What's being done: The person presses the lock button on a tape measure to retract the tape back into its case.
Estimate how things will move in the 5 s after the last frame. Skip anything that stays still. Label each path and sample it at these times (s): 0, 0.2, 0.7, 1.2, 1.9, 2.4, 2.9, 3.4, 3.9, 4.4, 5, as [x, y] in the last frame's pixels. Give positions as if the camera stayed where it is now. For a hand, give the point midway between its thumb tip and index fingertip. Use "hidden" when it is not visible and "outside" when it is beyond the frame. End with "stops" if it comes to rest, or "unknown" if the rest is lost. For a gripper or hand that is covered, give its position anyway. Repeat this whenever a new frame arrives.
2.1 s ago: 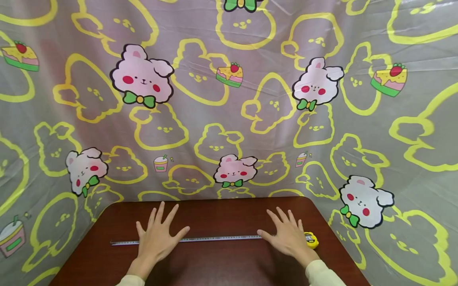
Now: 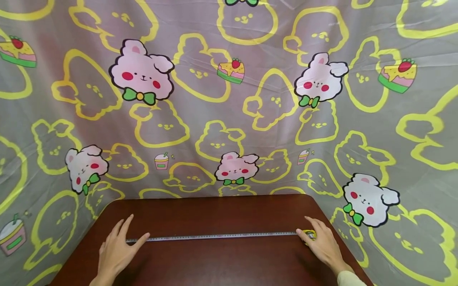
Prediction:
yellow tape measure: [309, 234] [309, 234] [309, 234] [310, 236] [309, 236] [312, 235] [313, 233] [316, 227] [319, 223] [324, 216] [329, 212]
left hand: [139, 224] [133, 226] [117, 231] [117, 239] [118, 241] [116, 241] [112, 236] [108, 232] [103, 225] [100, 219] [101, 212]
right hand: [302, 224] [305, 226] [314, 233] [310, 236] [309, 237] [311, 236] [313, 234] [315, 227] [317, 221] [322, 215] [322, 210]

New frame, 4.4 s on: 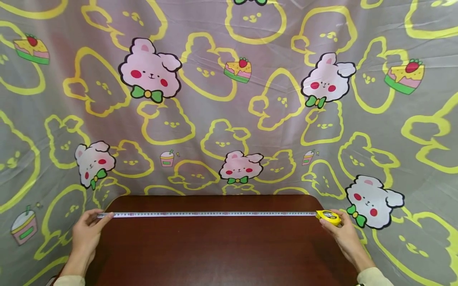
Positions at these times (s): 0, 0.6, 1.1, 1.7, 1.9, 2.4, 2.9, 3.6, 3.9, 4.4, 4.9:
yellow tape measure: [328, 217] [333, 213] [333, 213] [335, 213] [332, 213] [330, 213] [325, 212] [318, 212] [316, 214] [313, 214] [307, 216]
left hand: [107, 213] [108, 207] [108, 208] [110, 210] [110, 209] [114, 209] [118, 210] [122, 210] [124, 211] [126, 212] [132, 213]
right hand: [325, 216] [325, 211] [326, 211] [327, 211] [325, 210] [323, 211] [319, 210] [312, 210] [310, 211] [307, 211] [301, 213]

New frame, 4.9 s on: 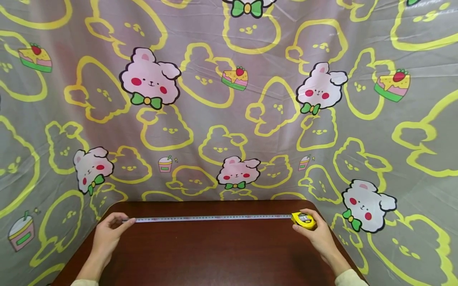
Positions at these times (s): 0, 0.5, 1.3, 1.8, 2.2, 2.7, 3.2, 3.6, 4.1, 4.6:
yellow tape measure: [303, 220] [299, 220] [294, 221] [292, 222] [291, 221] [290, 223] [286, 223] [284, 223] [283, 223] [279, 221]
left hand: [130, 219] [133, 221] [138, 220] [142, 221] [144, 221] [146, 221] [148, 221] [148, 221] [153, 221] [157, 220]
right hand: [297, 218] [293, 218] [288, 219] [286, 220] [284, 220] [283, 221] [279, 222] [277, 222] [275, 221] [272, 220]

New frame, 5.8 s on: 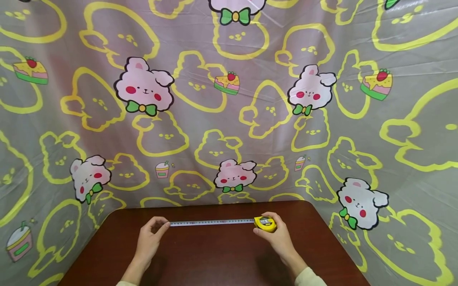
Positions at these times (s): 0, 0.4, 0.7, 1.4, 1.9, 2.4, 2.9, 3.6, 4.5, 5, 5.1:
yellow tape measure: [266, 223] [262, 224] [259, 224] [258, 225] [255, 225] [252, 225] [247, 226] [243, 225] [238, 224] [233, 223] [232, 223]
left hand: [168, 223] [171, 225] [173, 225] [176, 225] [180, 225] [185, 226] [191, 225] [199, 222] [210, 220] [217, 218] [218, 219]
right hand: [258, 222] [255, 223] [252, 223] [251, 224] [248, 224] [244, 224] [239, 225] [235, 224] [230, 222] [226, 221] [225, 221]

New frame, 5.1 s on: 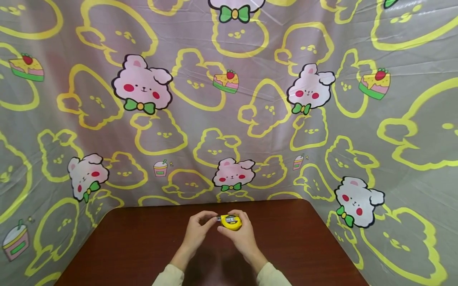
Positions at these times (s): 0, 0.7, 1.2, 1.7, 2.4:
yellow tape measure: [230, 222] [230, 223] [232, 229] [231, 238] [229, 249]
right hand: [223, 220] [223, 221] [224, 228] [223, 237] [222, 250]

